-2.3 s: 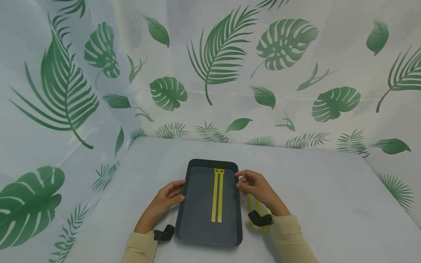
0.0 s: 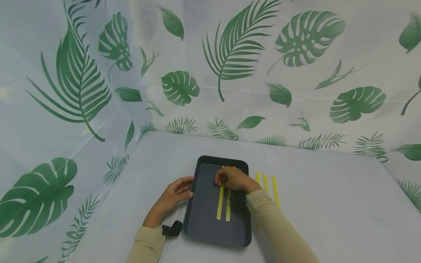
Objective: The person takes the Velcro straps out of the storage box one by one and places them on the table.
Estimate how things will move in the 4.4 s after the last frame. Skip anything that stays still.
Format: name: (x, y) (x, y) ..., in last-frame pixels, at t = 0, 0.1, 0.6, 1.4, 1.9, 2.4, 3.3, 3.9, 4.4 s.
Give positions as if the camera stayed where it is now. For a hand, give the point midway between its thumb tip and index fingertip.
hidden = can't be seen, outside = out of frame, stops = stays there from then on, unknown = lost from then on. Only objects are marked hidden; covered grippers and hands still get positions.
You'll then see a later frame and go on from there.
yellow Velcro strap: (222, 193) (221, 193) (219, 192) (216, 175) (222, 172) (230, 175) (245, 187) (259, 193) (269, 198)
right hand: (228, 184) (228, 184) (229, 185) (224, 174) (228, 171) (235, 173) (251, 180) (267, 186) (276, 190)

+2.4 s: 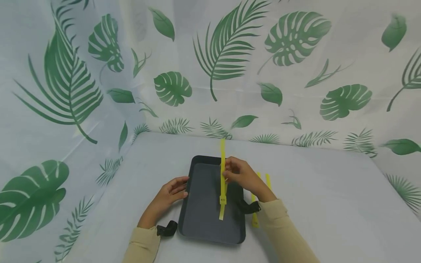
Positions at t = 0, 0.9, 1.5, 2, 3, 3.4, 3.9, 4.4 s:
yellow Velcro strap: (223, 174) (239, 185) (253, 191) (263, 195) (278, 201) (282, 202) stops
right hand: (228, 171) (244, 179) (260, 184) (269, 187) (284, 194) (289, 196) stops

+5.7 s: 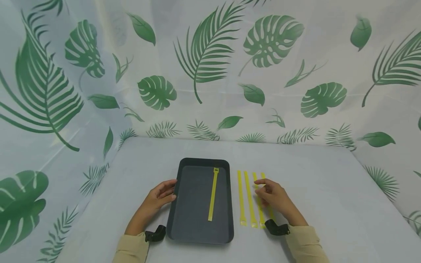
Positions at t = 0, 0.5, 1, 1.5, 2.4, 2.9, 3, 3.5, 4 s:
right hand: (261, 187) (251, 184) (242, 180) (231, 177) (217, 182) (219, 183) stops

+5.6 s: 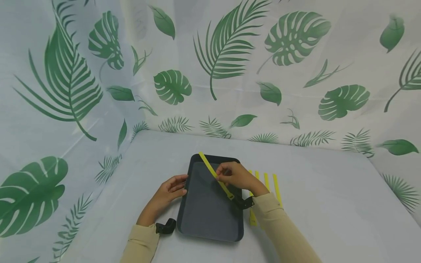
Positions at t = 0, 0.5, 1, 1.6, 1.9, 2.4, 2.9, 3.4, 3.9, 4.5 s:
yellow Velcro strap: (216, 177) (220, 181) (222, 184) (228, 186) (232, 186) (240, 185) (247, 186) (255, 189) (263, 191) (274, 191)
right hand: (223, 178) (225, 178) (228, 178) (233, 180) (238, 180) (245, 179) (253, 181) (262, 182) (269, 184) (280, 186)

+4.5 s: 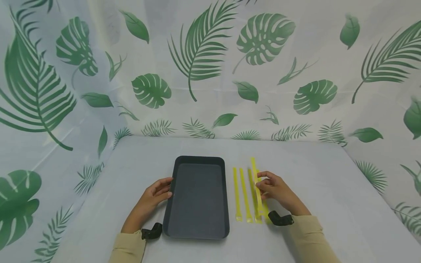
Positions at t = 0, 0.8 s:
yellow Velcro strap: (257, 186) (270, 189)
right hand: (262, 180) (274, 184)

